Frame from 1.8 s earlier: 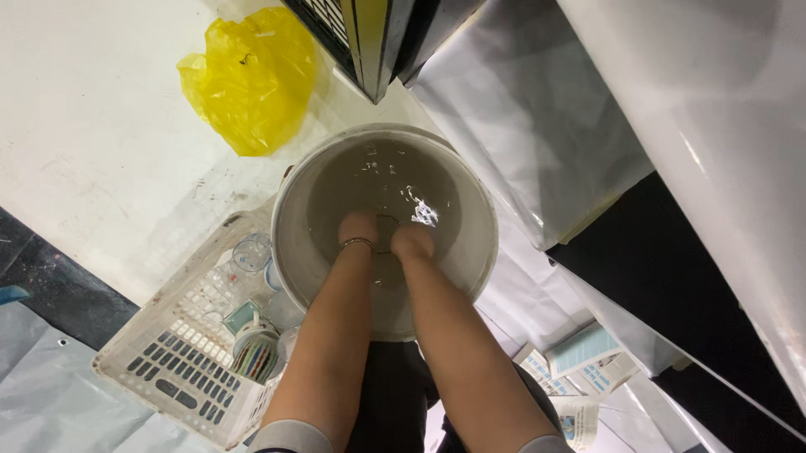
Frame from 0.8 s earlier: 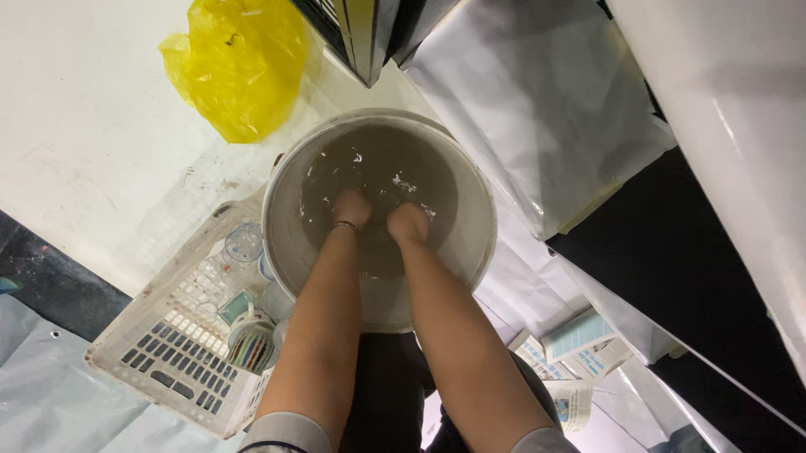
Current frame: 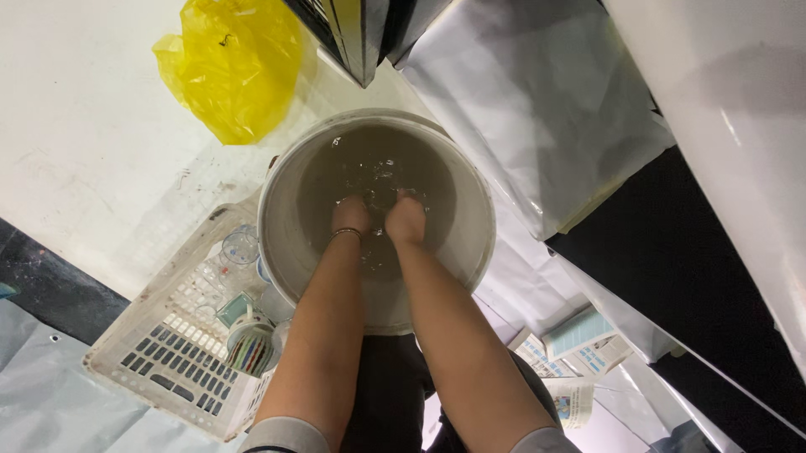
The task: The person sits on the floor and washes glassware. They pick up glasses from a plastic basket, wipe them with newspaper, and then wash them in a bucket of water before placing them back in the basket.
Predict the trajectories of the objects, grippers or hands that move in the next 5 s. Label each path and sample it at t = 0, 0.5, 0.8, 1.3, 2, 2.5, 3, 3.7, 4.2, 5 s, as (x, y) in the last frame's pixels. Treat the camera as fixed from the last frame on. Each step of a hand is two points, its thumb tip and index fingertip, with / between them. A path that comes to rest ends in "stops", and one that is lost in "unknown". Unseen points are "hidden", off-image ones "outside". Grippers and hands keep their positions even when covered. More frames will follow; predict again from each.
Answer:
tall clear drinking glass: (382, 204) (384, 206) (385, 207) (382, 206) (399, 218) (398, 211) (410, 241) (391, 278) outside outside
left hand: (362, 208)/(363, 198) (368, 220)/(363, 223) (369, 223)/(365, 220) (361, 262)/(345, 254) (379, 290)/(367, 286) (381, 288)/(367, 285) (383, 290)/(367, 288) (349, 333)/(335, 239) outside/(339, 442) outside
right hand: (400, 203)/(400, 195) (408, 216)/(405, 219) (400, 223)/(400, 223) (408, 217)/(405, 174) (427, 258)/(412, 232) (436, 254)/(405, 237) (449, 282)/(429, 290) (443, 333)/(426, 371) (428, 360)/(455, 314) outside/(503, 434)

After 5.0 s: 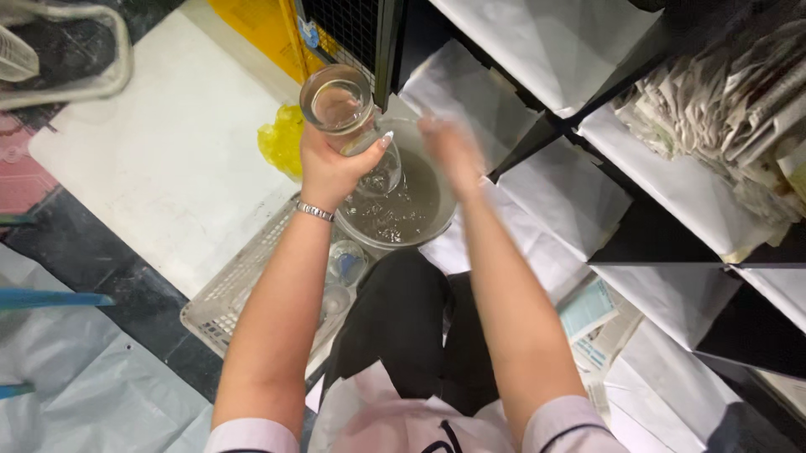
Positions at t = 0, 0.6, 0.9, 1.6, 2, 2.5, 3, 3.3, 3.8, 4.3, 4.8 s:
tall clear drinking glass: (354, 130) (373, 108) (396, 142) (397, 150) (401, 138) (336, 166) (364, 218) (410, 122) (394, 119) (357, 166) (316, 166)
left hand: (387, 142)/(352, 100) (406, 127)/(376, 93) (411, 161)/(387, 125) (397, 167)/(382, 131) (423, 162)/(389, 115) (363, 165)/(332, 137) (396, 216)/(342, 183) (431, 139)/(396, 100) (415, 138)/(380, 102) (392, 164)/(347, 140) (352, 153)/(312, 124)
right hand: (417, 143)/(423, 117) (479, 254)/(482, 232) (510, 257)/(514, 238) (502, 264)/(511, 241) (519, 259)/(544, 221) (417, 208)/(432, 179) (453, 187)/(425, 168) (506, 211)/(477, 191) (504, 212)/(487, 191) (517, 183)/(511, 138) (463, 283)/(465, 258)

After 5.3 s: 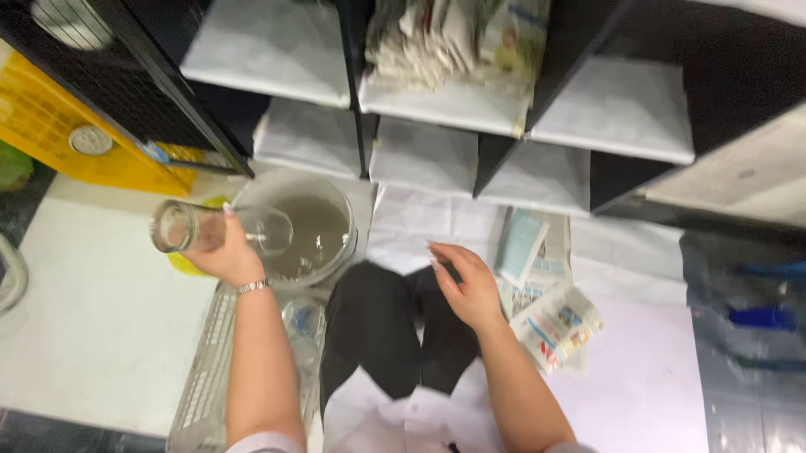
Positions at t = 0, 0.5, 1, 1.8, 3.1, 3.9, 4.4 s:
tall clear drinking glass: (224, 229) (315, 281) (428, 294) (387, 275) hidden (213, 160) (220, 115)
left hand: (237, 208)/(192, 213) (350, 293)/(297, 267) (423, 304)/(416, 292) (362, 329)/(361, 246) unknown
right hand: (437, 267)/(435, 247) (363, 246)/(308, 274) (460, 303)/(416, 230) (393, 320)/(397, 215) (375, 294)/(360, 263) (395, 309)/(376, 275) (396, 314)/(375, 280)

